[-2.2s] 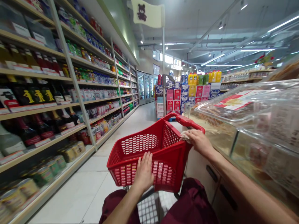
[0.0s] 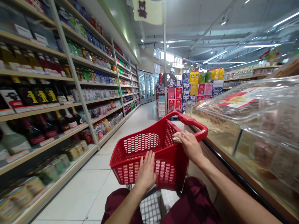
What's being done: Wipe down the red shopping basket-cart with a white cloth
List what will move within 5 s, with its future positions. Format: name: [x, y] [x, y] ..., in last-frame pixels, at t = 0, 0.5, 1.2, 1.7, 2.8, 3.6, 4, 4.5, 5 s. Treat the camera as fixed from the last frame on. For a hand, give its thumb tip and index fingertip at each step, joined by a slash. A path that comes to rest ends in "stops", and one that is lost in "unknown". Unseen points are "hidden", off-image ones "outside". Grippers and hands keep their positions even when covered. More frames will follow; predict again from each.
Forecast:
white cloth: [178, 138] [182, 135] [166, 147] [173, 142] [171, 144] [177, 140] [173, 141] [159, 151] [166, 153]
left hand: [151, 174]/[154, 153] [153, 174]/[155, 154] [153, 173]/[156, 154] [154, 173]/[156, 154] [155, 173]/[156, 154] [155, 173]/[157, 154] [146, 173]/[149, 154] [154, 169]/[155, 150] [161, 155]/[165, 148]
right hand: [180, 142]/[175, 138] [183, 141]/[178, 136] [173, 147]/[168, 143] [179, 144]/[173, 140] [175, 146]/[172, 142] [178, 144]/[174, 140] [175, 146]/[170, 142] [167, 154]/[161, 144] [177, 153]/[171, 140]

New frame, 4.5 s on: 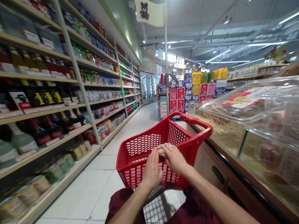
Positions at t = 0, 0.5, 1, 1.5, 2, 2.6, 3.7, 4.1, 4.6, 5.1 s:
white cloth: [162, 151] [169, 154] [158, 160] [143, 161] [148, 155] [157, 153] [141, 157] [156, 153] [139, 157] [132, 158]
left hand: [157, 170]/[158, 151] [164, 156]/[168, 149] [157, 159]/[159, 154] [155, 161]/[158, 153] [146, 161]/[150, 153] [152, 159]/[157, 151] [137, 164]/[143, 154] [149, 161]/[156, 151] [135, 164]/[141, 155] [131, 165]/[137, 156]
right hand: [170, 155]/[164, 144] [181, 154]/[174, 140] [174, 152]/[170, 149] [172, 154]/[168, 150] [167, 155]/[164, 150] [167, 157]/[163, 150] [168, 157]/[163, 149] stops

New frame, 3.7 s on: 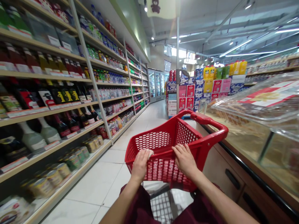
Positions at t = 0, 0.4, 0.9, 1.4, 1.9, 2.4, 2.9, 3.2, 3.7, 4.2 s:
small red shopping cart: [168, 153] [168, 153] [169, 152] [168, 152] [169, 152] [169, 152] [169, 151] [170, 149] [164, 146] [159, 143]
white cloth: [149, 153] [163, 150] [147, 153] [140, 154] [138, 155] [146, 153] [139, 156] [148, 157] [167, 156] [170, 161]
left hand: [145, 159]/[151, 151] [157, 157]/[163, 149] [142, 160]/[148, 151] [139, 161]/[144, 152] [136, 162]/[141, 152] [142, 161]/[148, 151] [133, 161]/[139, 154] [143, 164]/[149, 155] [166, 168]/[170, 158] [163, 169]/[168, 161]
right hand: [176, 155]/[171, 147] [177, 156]/[171, 148] [177, 155]/[172, 147] [178, 155]/[173, 147] [178, 155]/[173, 147] [177, 155]/[173, 147] [178, 158]/[173, 147] [182, 151]/[177, 139] [172, 159]/[166, 152] [174, 162]/[170, 153]

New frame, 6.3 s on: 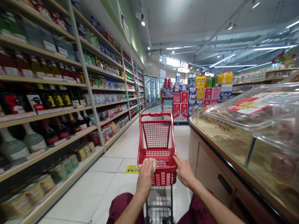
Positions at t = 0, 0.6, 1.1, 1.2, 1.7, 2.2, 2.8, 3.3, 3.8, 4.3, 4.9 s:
white cloth: [150, 165] [157, 166] [164, 166] [160, 165] [163, 169] [165, 170] [175, 163] [173, 167] [169, 169] [166, 171] [166, 170]
right hand: [179, 170]/[173, 157] [159, 172]/[157, 162] [167, 167]/[164, 157] [161, 170]/[160, 160] [162, 170]/[157, 159] [166, 170]/[159, 161] [174, 166]/[169, 157] [174, 169]/[168, 159] [169, 170]/[163, 161] stops

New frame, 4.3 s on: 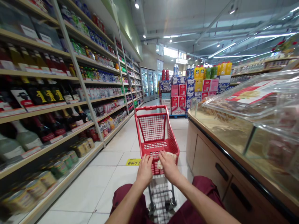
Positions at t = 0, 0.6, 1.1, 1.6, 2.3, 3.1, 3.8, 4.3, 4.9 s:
white cloth: [165, 161] [165, 161] [159, 173] [160, 166] [147, 165] [171, 166] [149, 165] [168, 169] [174, 164]
left hand: [148, 168]/[152, 157] [145, 168]/[149, 156] [140, 166]/[147, 157] [143, 171]/[148, 157] [148, 168]/[149, 160] [142, 171]/[149, 162] [141, 166]/[147, 160] [141, 165]/[147, 160] [145, 163]/[149, 157]
right hand: [168, 161]/[161, 153] [166, 161]/[160, 152] [153, 178]/[148, 177] [163, 169]/[158, 160] [153, 166]/[146, 158] [174, 173]/[168, 166] [149, 179]/[145, 175] [167, 176]/[161, 172] [177, 168]/[171, 160]

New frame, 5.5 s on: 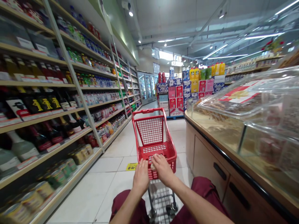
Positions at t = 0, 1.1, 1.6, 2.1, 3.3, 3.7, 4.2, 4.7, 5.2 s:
small red shopping cart: [154, 144] [153, 144] [154, 143] [154, 144] [153, 146] [151, 149] [149, 150] [149, 153] [150, 152]
white cloth: [155, 162] [170, 155] [165, 157] [159, 161] [178, 151] [174, 158] [179, 152] [184, 151] [178, 152]
left hand: [144, 171]/[147, 161] [144, 174]/[147, 161] [146, 174]/[149, 161] [148, 173]/[150, 161] [160, 166]/[159, 168] [156, 164]/[155, 150] [145, 159]/[146, 146] [150, 161]/[151, 149] [151, 161]/[151, 148]
right hand: [158, 162]/[153, 157] [170, 158]/[165, 153] [168, 161]/[162, 155] [164, 162]/[158, 156] [180, 153]/[175, 148] [180, 159]/[171, 152] [181, 157]/[176, 148] [186, 153]/[181, 145] [182, 156]/[175, 147]

